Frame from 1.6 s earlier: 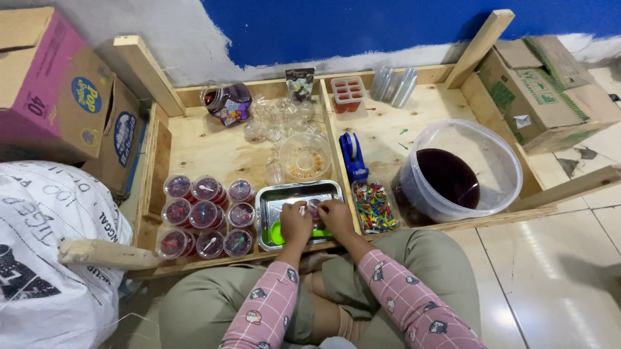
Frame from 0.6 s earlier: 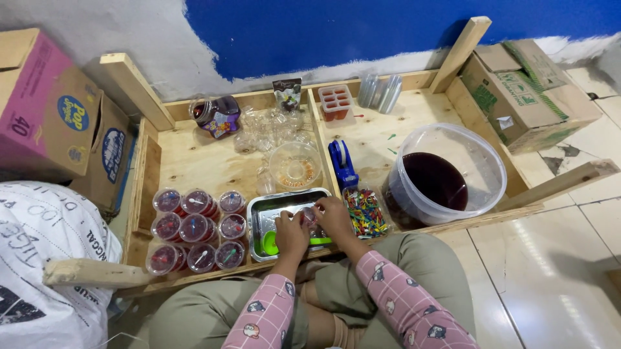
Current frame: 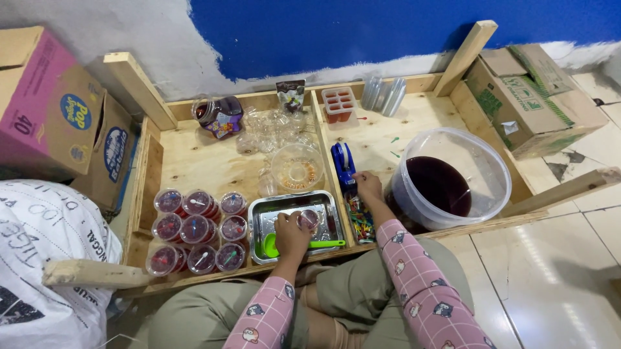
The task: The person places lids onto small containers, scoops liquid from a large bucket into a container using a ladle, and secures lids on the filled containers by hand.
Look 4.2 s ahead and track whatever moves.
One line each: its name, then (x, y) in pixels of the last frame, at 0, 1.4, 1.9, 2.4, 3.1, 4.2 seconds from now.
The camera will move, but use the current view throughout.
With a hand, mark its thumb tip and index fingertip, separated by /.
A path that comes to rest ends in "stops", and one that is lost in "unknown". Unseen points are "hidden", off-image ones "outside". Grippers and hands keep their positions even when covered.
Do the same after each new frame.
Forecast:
left hand: (305, 225)/(300, 216) (305, 225)/(295, 212) (306, 225)/(297, 212) (306, 225)/(296, 213) (298, 212)/(288, 205) (304, 215)/(302, 214)
right hand: (353, 173)/(354, 175) (349, 184)/(355, 188) (351, 183)/(354, 185) (353, 183)/(355, 186) (323, 191)/(322, 193) (301, 219)/(303, 215)

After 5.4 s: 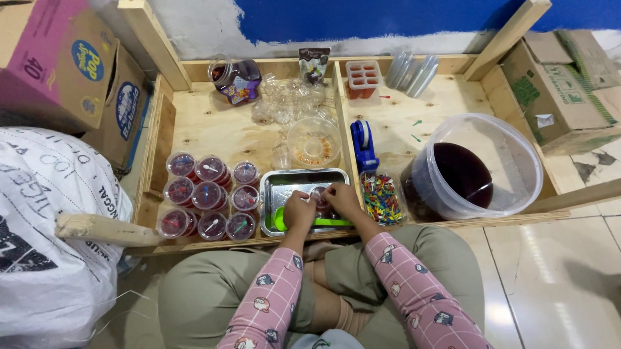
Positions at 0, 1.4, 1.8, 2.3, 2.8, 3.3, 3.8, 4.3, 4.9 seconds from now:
lidded cup of red liquid: (319, 199) (317, 191) (281, 189) (213, 204) (197, 211) (190, 210) (208, 218) stops
left hand: (315, 196)/(308, 200) (314, 189)/(305, 181) (280, 181)/(272, 174) (227, 202)/(217, 188) (205, 206)/(200, 199) (198, 204)/(189, 199) (243, 161)/(241, 155) (288, 151)/(276, 150) (291, 147)/(277, 153)
right hand: (323, 194)/(325, 195) (319, 182)/(323, 181) (288, 174)/(296, 174) (234, 188)/(240, 184) (221, 203)/(228, 198) (213, 205)/(220, 200) (249, 192)/(250, 187) (300, 171)/(297, 159) (289, 174)/(288, 157)

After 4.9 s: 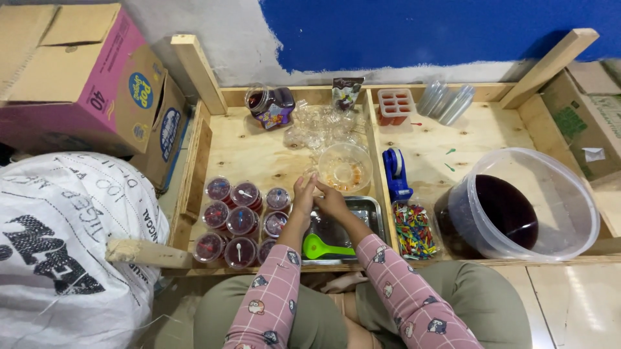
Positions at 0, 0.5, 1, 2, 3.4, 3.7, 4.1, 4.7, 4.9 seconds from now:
empty clear plastic cup: (312, 180) (308, 179) (325, 190) (321, 203) (325, 204) stops
green plastic ladle: (334, 250) (334, 250) (334, 250) (335, 233) (516, 191) (501, 195) (490, 209) (504, 187) (494, 189)
left hand: (316, 172)/(301, 177) (320, 179)/(301, 172) (338, 199)/(310, 181) (338, 216)/(317, 197) (341, 221)/(322, 198) stops
right hand: (312, 197)/(312, 180) (309, 190)/(310, 172) (336, 195)/(337, 186) (345, 230)/(343, 223) (511, 181)/(518, 181) (489, 192)/(489, 185) (475, 204)/(478, 205) (501, 182)/(506, 173) (485, 193)/(492, 183)

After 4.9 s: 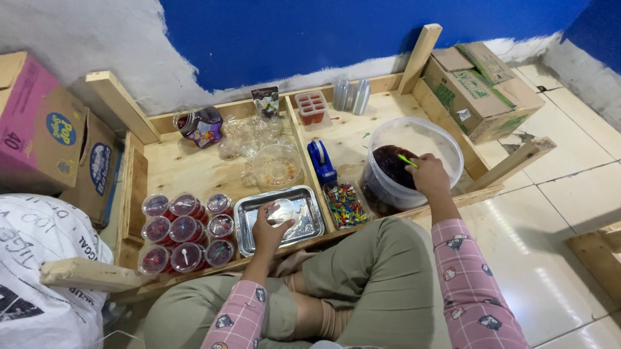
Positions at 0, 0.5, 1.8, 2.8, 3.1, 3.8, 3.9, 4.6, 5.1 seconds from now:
green plastic ladle: (407, 160) (410, 178) (405, 170) (407, 170) (411, 159) (406, 164) (408, 161) (405, 176) (412, 163)
right hand: (407, 167)/(411, 158) (403, 167)/(414, 180) (412, 157)/(414, 165) (415, 154)/(414, 160) (412, 157)/(413, 151) (420, 152)/(417, 155) (415, 156)/(414, 156) (407, 164)/(407, 169) (407, 169)/(410, 164)

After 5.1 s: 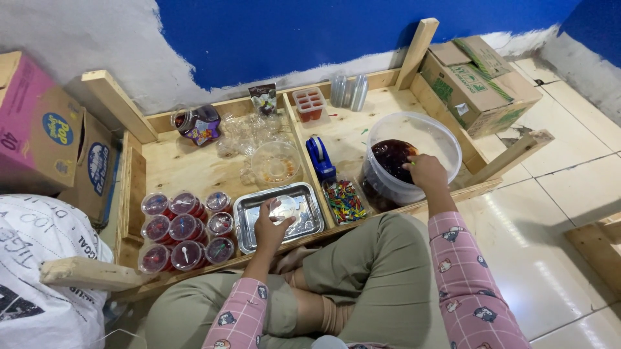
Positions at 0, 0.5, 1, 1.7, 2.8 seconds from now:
right hand: (406, 165)/(408, 160) (407, 151)/(406, 164) (405, 160)/(413, 161) (421, 146)/(419, 147) (404, 158)/(410, 154)

